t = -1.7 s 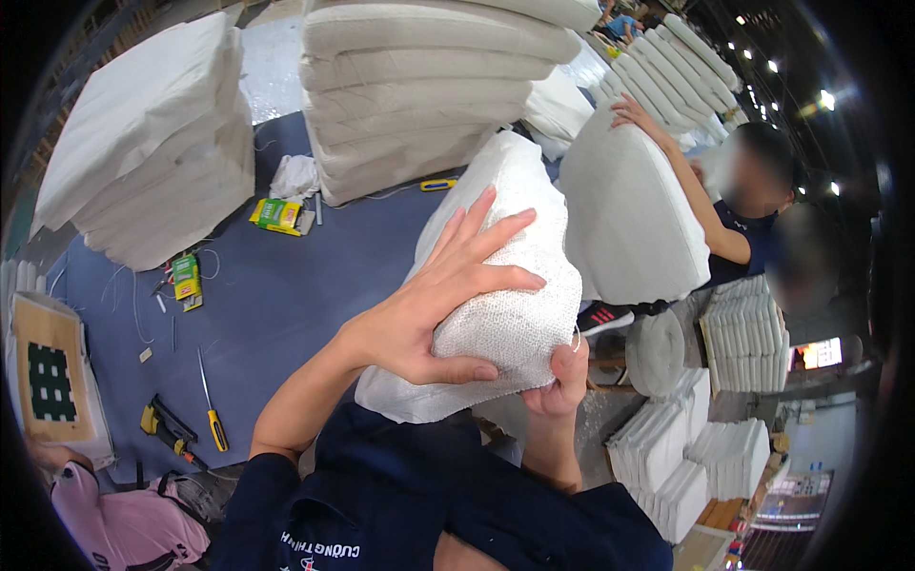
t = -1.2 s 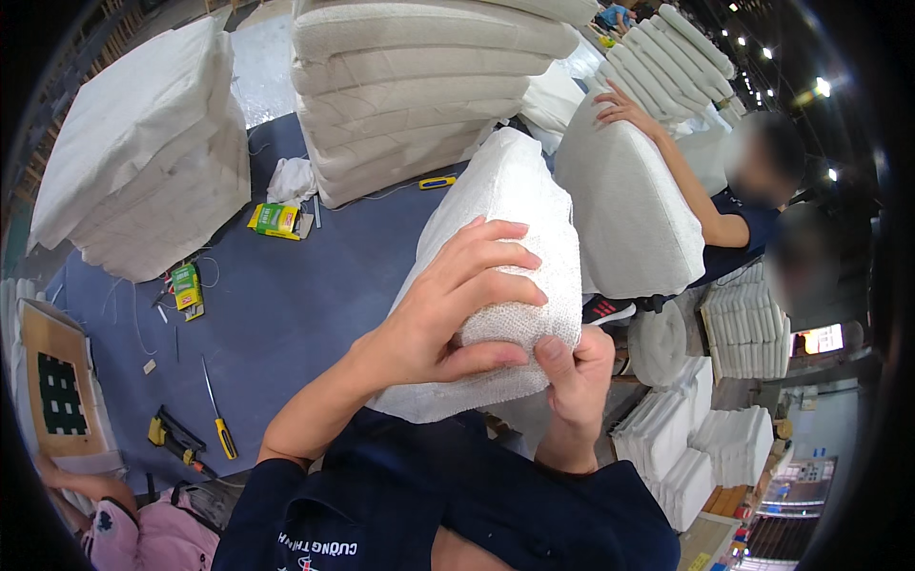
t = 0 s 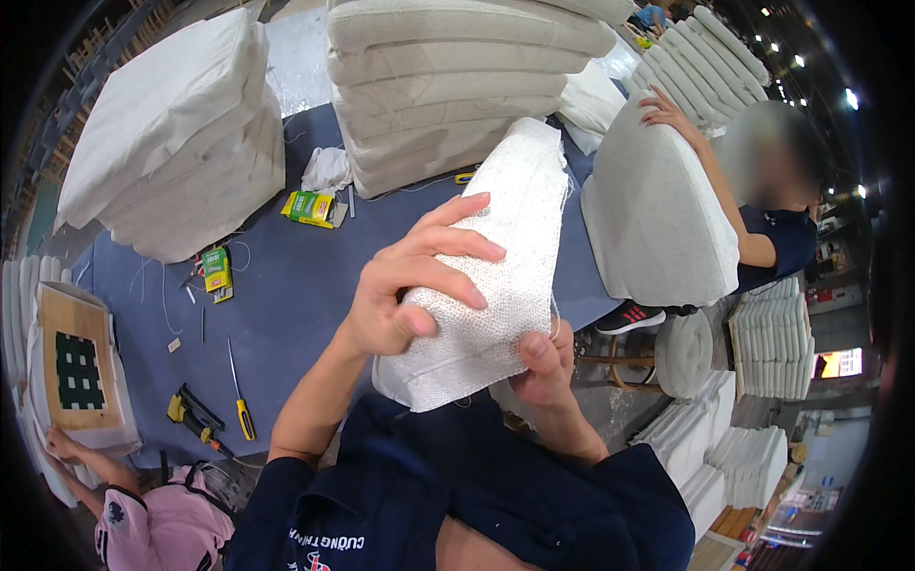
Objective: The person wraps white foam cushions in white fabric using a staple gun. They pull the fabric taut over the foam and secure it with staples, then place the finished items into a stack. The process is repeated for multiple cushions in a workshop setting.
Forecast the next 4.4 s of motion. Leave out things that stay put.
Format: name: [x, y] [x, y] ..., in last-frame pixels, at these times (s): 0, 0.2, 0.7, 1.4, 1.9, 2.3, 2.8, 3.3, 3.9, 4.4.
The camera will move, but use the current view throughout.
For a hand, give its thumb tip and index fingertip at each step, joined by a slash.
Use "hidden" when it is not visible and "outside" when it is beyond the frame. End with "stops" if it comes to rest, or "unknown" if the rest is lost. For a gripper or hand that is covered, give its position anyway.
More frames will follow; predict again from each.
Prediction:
white fabric-covered seat cushion: [483, 264] [496, 266] [491, 260] [478, 210] [448, 233] [448, 231] [474, 222] [503, 253] [431, 331] [414, 344]
yellow and black pneumatic staple gun: [535, 301] [535, 301] [535, 301] [535, 301] [523, 293] [518, 321] [469, 336] [512, 302] [555, 291] [555, 291]
left hand: [425, 332]/[474, 296] [455, 333]/[460, 245] [460, 336]/[412, 233] [390, 228]/[381, 186] [421, 230]/[399, 174] [403, 243]/[395, 178] [372, 277]/[408, 198] [384, 249]/[363, 197] [318, 389]/[293, 338] [325, 419]/[315, 417]
right hand: [524, 335]/[489, 317] [540, 348]/[504, 323] [512, 343]/[491, 309] [467, 270]/[461, 275] [517, 302]/[536, 281] [487, 340]/[494, 303] [450, 352]/[447, 306] [500, 318]/[515, 292] [513, 349]/[501, 347] [517, 377]/[519, 366]

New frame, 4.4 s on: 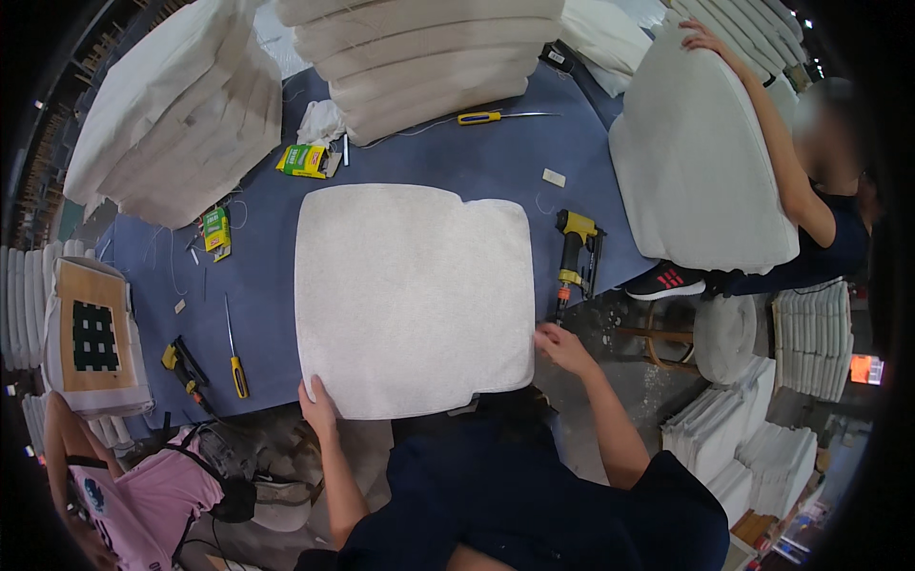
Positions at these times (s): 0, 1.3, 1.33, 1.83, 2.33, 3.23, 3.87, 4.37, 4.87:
white fabric-covered seat cushion: [413, 300] [395, 329] [397, 327] [389, 311] [399, 318] [392, 301] [371, 335] stops
left hand: [315, 379]/[308, 377] [498, 389]/[519, 355] [498, 390]/[518, 356] [505, 380]/[506, 369] [400, 429]/[391, 417] [350, 395]/[363, 381] [346, 406]/[358, 381] [349, 399]/[358, 379] [351, 394]/[360, 376]
right hand: [529, 343]/[535, 331] [513, 333]/[491, 328] [514, 334]/[491, 328] [497, 334]/[476, 329] [493, 335]/[476, 331] [513, 326]/[493, 320] [386, 445]/[350, 437] [374, 437]/[358, 433] [367, 440]/[356, 429]

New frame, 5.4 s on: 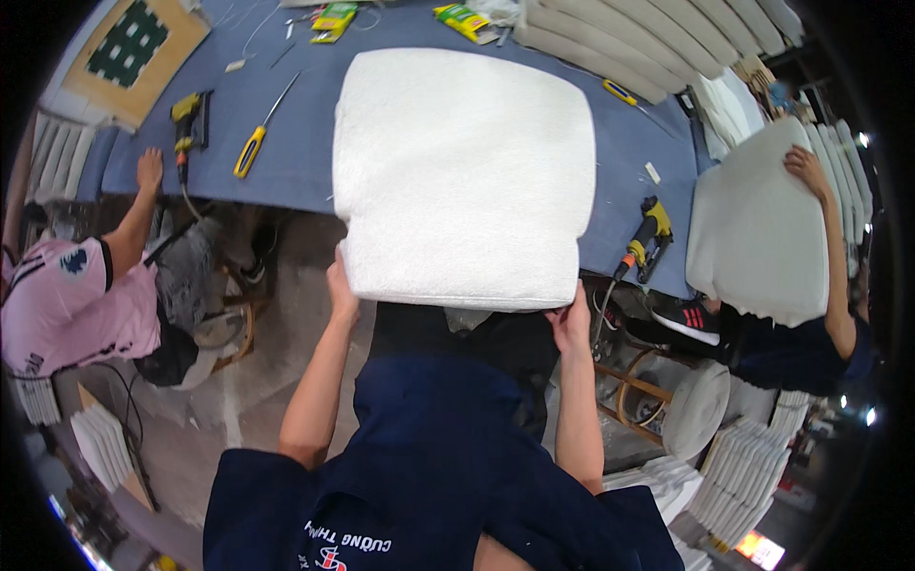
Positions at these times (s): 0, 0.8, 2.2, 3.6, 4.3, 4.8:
white fabric-covered seat cushion: [463, 178] [496, 142] [587, 80] [543, 18] outside outside
small flat wooden piece: [652, 173] [652, 173] [652, 173] [652, 173] [638, 164] [628, 159]
left hand: [343, 248]/[360, 251] [346, 242]/[336, 211] [571, 281]/[582, 183] [524, 120]/outside [472, 118]/[376, 41] [485, 101]/[380, 12]
right hand: [578, 282]/[563, 278] [635, 262]/[584, 227] [609, 233]/[572, 159] [529, 117]/[502, 87] [638, 160]/[644, 150] [635, 154]/[636, 159]

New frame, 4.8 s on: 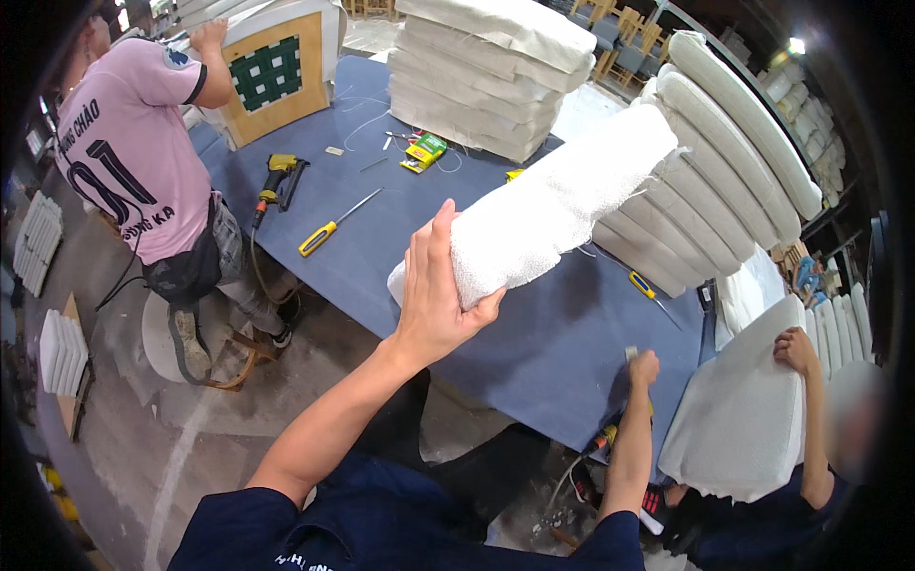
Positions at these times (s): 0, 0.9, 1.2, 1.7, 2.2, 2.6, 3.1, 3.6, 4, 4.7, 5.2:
white fabric-covered seat cushion: [543, 214] [513, 226] [517, 217] [496, 176] [501, 150] [498, 161] [531, 153] [524, 193] [562, 217] [611, 322] [562, 347]
yellow and black pneumatic staple gun: [608, 435] [608, 435] [608, 435] [608, 435] [624, 412] [616, 346] [490, 279] [554, 367] [621, 414] stops
small flat wooden piece: [631, 353] [505, 275] [499, 266] [567, 354] [560, 363] stops
left hand: [502, 288]/[452, 202] [515, 304]/[479, 214] [515, 304]/[479, 216] [479, 237]/[474, 176] [449, 209]/[444, 161] [439, 208]/[435, 163] [424, 224]/[433, 169] [416, 194]/[404, 154] [451, 222]/[434, 182] [503, 340]/[527, 303] [484, 421]/[506, 402]
right hand: [639, 349]/[638, 354] [514, 292]/[523, 277] [508, 286]/[516, 271] [573, 353]/[581, 351] [611, 418]/[642, 415] [598, 360]/[615, 337] [466, 291]/[482, 250] [550, 384]/[573, 352] [569, 402]/[587, 391] [480, 464]/[489, 454] [484, 464]/[489, 454]

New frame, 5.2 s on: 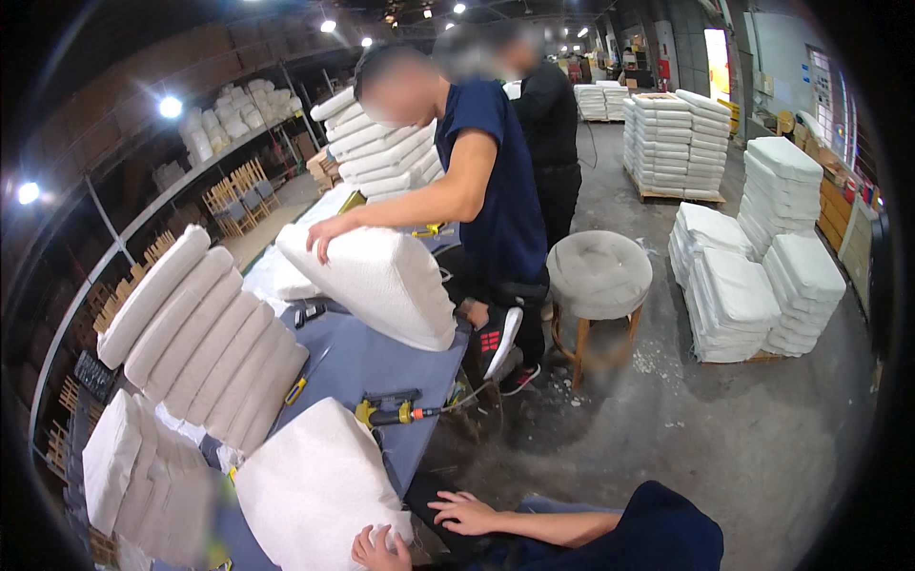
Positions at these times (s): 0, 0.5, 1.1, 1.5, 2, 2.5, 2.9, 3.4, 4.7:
white fabric-covered seat cushion: [317, 485] [324, 494] [323, 497] [323, 494] [323, 502] [298, 541] [312, 548] [318, 545] [289, 534]
left hand: [395, 535]/[373, 523] outside [279, 566]/outside [288, 555]/[323, 555] outside [428, 568]/[417, 557] [375, 526]/[354, 503] [404, 529]/[391, 503] [359, 530]/[341, 514]
right hand: [446, 523]/[438, 519] [429, 509]/[423, 506] [426, 385]/[422, 381] [374, 483]/[387, 472] [361, 494]/[362, 459] [284, 451]/[279, 441] [401, 499]/[397, 503] [404, 507]/[397, 515] [353, 490]/[332, 507]

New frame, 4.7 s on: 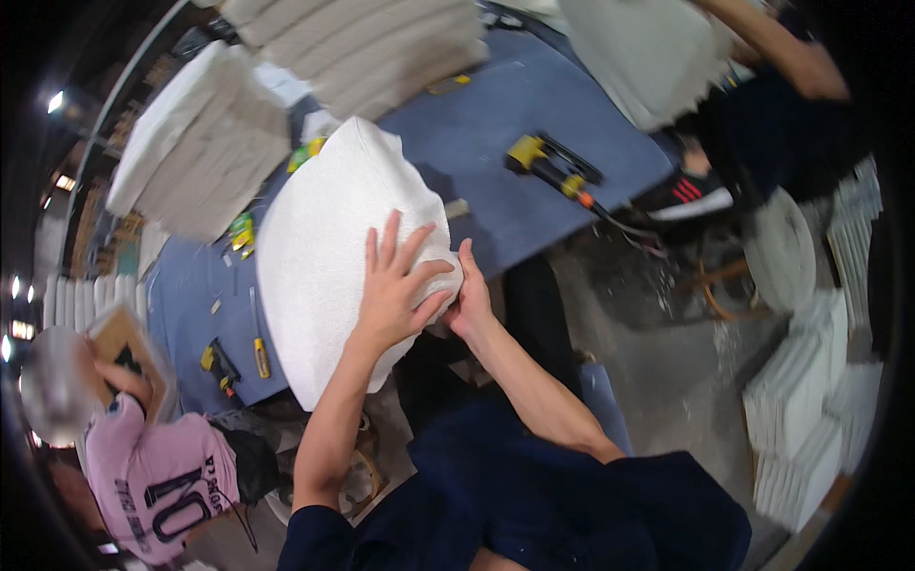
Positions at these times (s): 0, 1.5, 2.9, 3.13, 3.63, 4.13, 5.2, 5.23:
white fabric-covered seat cushion: [355, 257] [161, 328] [163, 358] [166, 363] [167, 339] [170, 351] [148, 353] [149, 353]
yellow and black pneumatic staple gun: [552, 164] [552, 164] [552, 164] [552, 164] [552, 164] [552, 164] [548, 149] [540, 145]
small flat wooden piece: [456, 208] [456, 208] hidden [476, 210] [161, 334] [167, 347] [263, 352] [263, 352]
left hand: [449, 299]/[442, 268] [182, 362]/[170, 352] [182, 329]/[140, 369] [187, 328]/[143, 367] [201, 313]/[146, 349] [190, 314]/[150, 345] [157, 353]/[132, 353] [158, 351]/[132, 351]
right hand: [471, 242]/[427, 244] [188, 327]/[192, 326] [447, 207]/[433, 187] [489, 212]/[486, 200] [182, 325]/[156, 324] [172, 344]/[157, 346] [555, 175]/[556, 134] [549, 169]/[555, 128]

